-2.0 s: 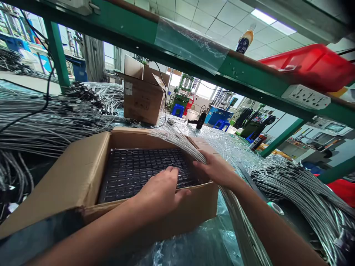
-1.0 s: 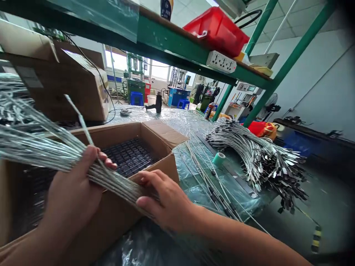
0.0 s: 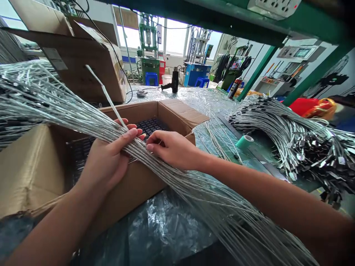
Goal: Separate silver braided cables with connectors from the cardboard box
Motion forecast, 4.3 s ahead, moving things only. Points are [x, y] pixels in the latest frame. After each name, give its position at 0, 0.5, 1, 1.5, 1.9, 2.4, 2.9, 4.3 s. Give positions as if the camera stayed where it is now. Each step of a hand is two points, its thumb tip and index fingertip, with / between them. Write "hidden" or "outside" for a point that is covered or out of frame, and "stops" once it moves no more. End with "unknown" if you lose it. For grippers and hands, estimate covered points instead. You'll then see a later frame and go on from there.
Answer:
bundle of silver braided cables: [147, 157] [146, 157] [130, 158] [116, 161] [116, 168] [116, 168] [113, 167] [118, 169]
left hand: [138, 130]/[129, 123] [138, 129]/[128, 120] [120, 122]/[116, 123] [100, 119]/[102, 117] [99, 123]/[100, 119] [100, 123]/[102, 120] [99, 124]/[102, 121] [108, 128]/[111, 122]
right hand: [147, 146]/[147, 148] [161, 131]/[157, 134] [157, 134]/[158, 139] [126, 163]/[139, 168] [141, 139]/[147, 146] [108, 86]/[115, 101] [158, 134]/[157, 133] [120, 78]/[119, 83]

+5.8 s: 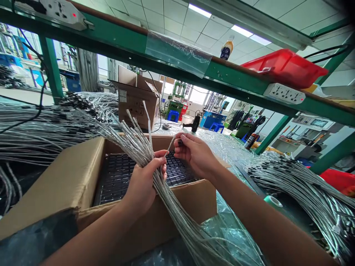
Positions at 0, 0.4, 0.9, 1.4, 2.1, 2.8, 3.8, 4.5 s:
small black connector: [180, 140] [177, 140] hidden hidden [174, 143] [171, 145] hidden [174, 152]
right hand: [179, 134]/[176, 139] [174, 142]/[166, 143] [173, 136]/[169, 140] [165, 142]/[164, 147] [174, 137]/[171, 139] [173, 138]/[167, 141] [169, 143]/[162, 138] [172, 145]/[165, 142]

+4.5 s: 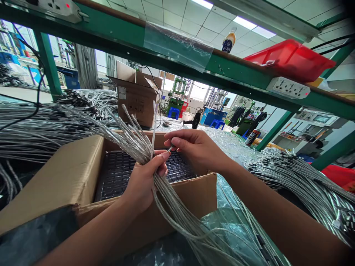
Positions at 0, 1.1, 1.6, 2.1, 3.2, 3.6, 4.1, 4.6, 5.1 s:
bundle of silver braided cables: [165, 191] [166, 192] [178, 190] [176, 190] [171, 195] stops
left hand: [170, 151]/[168, 154] [170, 152]/[168, 156] [177, 155]/[173, 157] [178, 156]/[173, 155] [172, 153]/[172, 150] stops
right hand: [172, 141]/[164, 138] [167, 147]/[166, 149] [177, 145]/[180, 152] [192, 129]/[191, 141] [187, 143]/[176, 137] [177, 144]/[172, 138] [178, 144]/[172, 135] [179, 144]/[171, 135] [180, 146]/[168, 138]

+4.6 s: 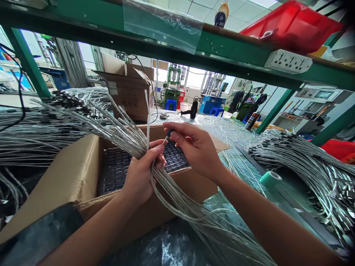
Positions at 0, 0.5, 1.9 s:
right hand: [172, 133]/[162, 125] [172, 135]/[159, 128] [171, 126]/[170, 125]

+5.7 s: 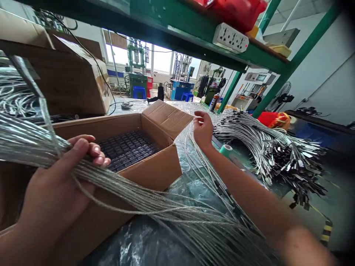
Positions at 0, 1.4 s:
bundle of silver braided cables: [116, 185] outside
left hand: [89, 143]/[90, 141] outside
right hand: [195, 120]/[193, 114] [148, 147]/[149, 146]

